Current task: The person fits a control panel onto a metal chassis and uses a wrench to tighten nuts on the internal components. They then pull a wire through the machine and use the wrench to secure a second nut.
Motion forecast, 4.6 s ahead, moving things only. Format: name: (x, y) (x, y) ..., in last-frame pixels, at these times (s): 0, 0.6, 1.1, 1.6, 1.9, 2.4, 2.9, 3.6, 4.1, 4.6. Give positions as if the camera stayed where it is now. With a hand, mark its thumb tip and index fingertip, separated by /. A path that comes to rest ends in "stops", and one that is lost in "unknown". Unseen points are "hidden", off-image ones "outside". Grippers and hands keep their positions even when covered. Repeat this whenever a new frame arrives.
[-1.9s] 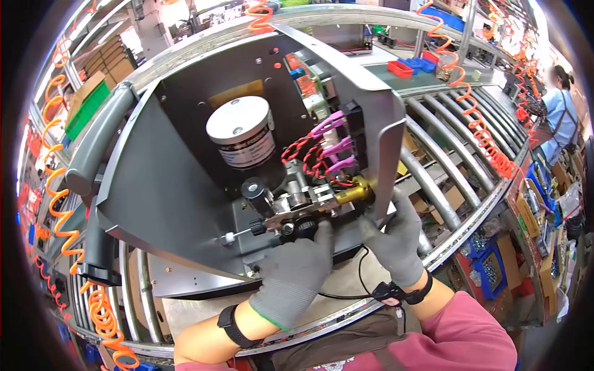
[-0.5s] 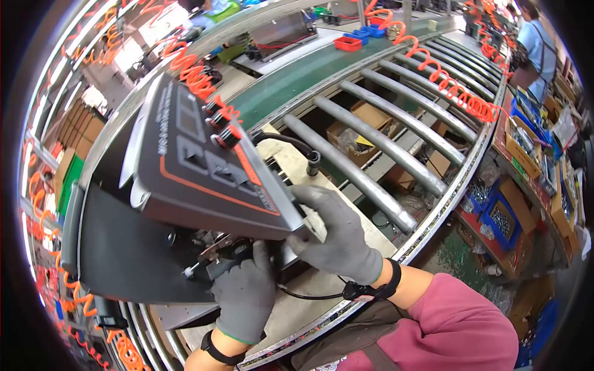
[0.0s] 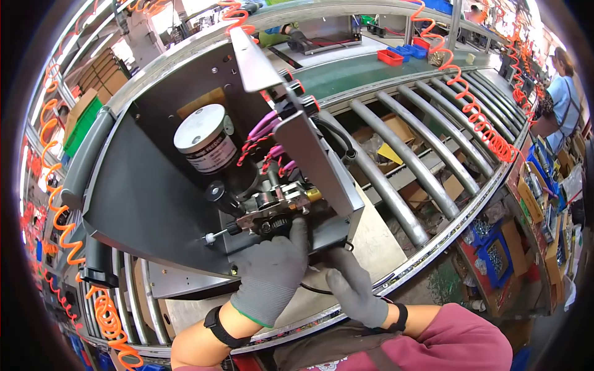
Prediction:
dark gray metal wire-feeder chassis with control panel: (223, 174) (240, 176) (245, 175) (245, 176) (233, 175) (232, 172) (225, 178) (229, 180) (239, 181) (235, 183)
left hand: (291, 249)/(291, 218) (291, 242)/(295, 222) (295, 243)/(296, 224) (291, 245)/(293, 226) (286, 242)/(292, 222) (289, 242)/(294, 223) (286, 245)/(289, 224) (280, 246)/(284, 224) (284, 249)/(289, 224) (278, 290)/(282, 266)
right hand: (327, 276)/(325, 266) (311, 230)/(315, 220) (311, 230)/(304, 225) (314, 221)/(311, 216) (314, 244)/(314, 238) (345, 211)/(346, 177) (337, 285)/(335, 269) (304, 229)/(303, 221) (306, 231)/(305, 223) (303, 230)/(300, 223)

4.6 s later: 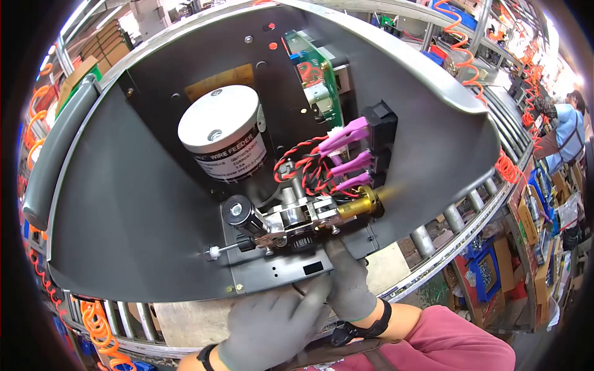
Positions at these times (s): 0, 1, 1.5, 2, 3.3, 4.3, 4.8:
dark gray metal wire-feeder chassis with control panel: (251, 178) (235, 177) (231, 177) stops
left hand: (300, 306)/(310, 282) (219, 315)/(216, 311) (310, 259)/(324, 230) (323, 271)/(322, 248) (178, 305)/(168, 290) (304, 262)/(317, 229) (309, 264)/(309, 237)
right hand: (328, 239)/(322, 229) (324, 241)/(322, 226) (327, 236)/(312, 229) (327, 240)/(316, 226) (322, 243)/(317, 228) (326, 239)/(308, 233) (320, 249)/(306, 234)

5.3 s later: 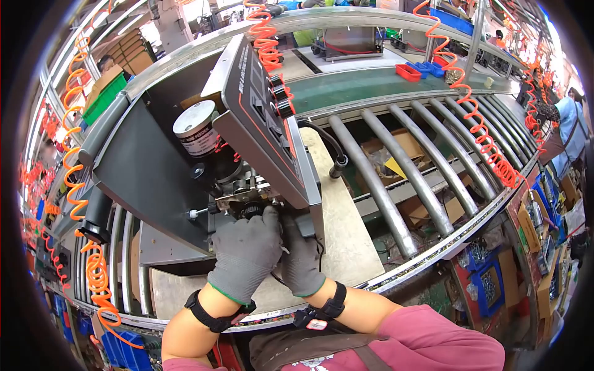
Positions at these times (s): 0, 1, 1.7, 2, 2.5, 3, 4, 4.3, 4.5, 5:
left hand: (269, 233)/(268, 208) (267, 222)/(266, 212) (266, 244)/(271, 219) (268, 224)/(257, 217) (274, 217)/(261, 215) (271, 218)/(260, 218) (275, 216)/(263, 215) (278, 214)/(268, 216) (280, 214)/(268, 214) (275, 215)/(262, 216)
right hand: (287, 213)/(275, 208) (279, 222)/(272, 209) (285, 217)/(277, 212) (293, 213)/(283, 201) (289, 220)/(276, 212) (287, 220)/(274, 214) (283, 225)/(273, 214) (282, 227)/(275, 214) (286, 228)/(275, 218) (288, 216)/(273, 212)

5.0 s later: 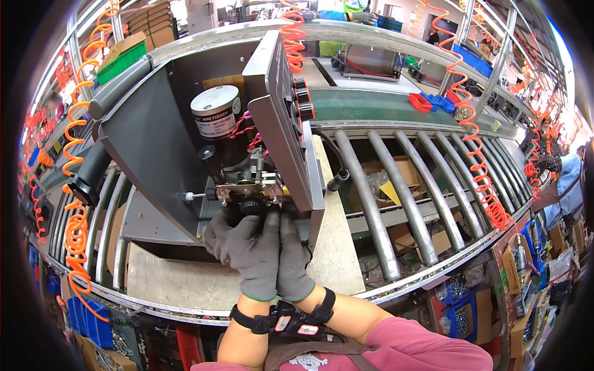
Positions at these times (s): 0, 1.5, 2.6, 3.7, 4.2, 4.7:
right hand: (284, 218)/(269, 211) (274, 227)/(267, 215) (281, 222)/(271, 211) (269, 233)/(272, 214) (280, 223)/(271, 212) (284, 221)/(269, 216)

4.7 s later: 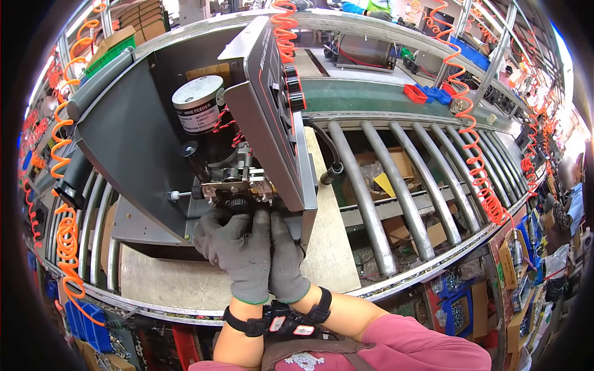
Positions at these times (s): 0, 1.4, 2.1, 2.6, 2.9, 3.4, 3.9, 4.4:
right hand: (275, 218)/(260, 213) (274, 220)/(260, 210) (273, 220)/(260, 211) (275, 219)/(259, 214) (275, 229)/(258, 223) (267, 245)/(250, 235) (265, 228)/(254, 216) (264, 226)/(262, 212)

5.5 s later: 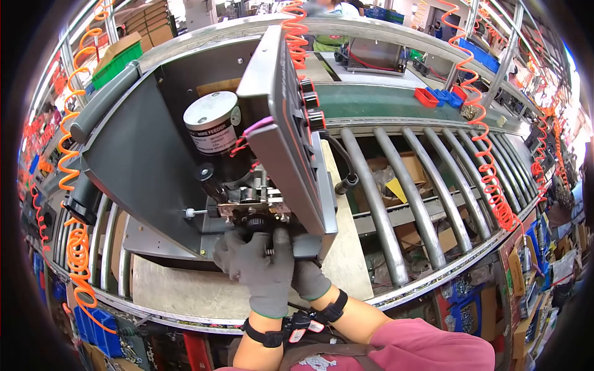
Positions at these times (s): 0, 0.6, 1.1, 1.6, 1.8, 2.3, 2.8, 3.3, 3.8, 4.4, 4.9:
left hand: (280, 230)/(269, 239) (274, 245)/(260, 241) (284, 226)/(260, 221) (287, 229)/(269, 230) (288, 230)/(271, 230) (286, 230)/(263, 225) (278, 231)/(265, 226) (305, 255)/(301, 240) (276, 249)/(285, 230) (272, 238)/(280, 218) (282, 239)/(278, 222)

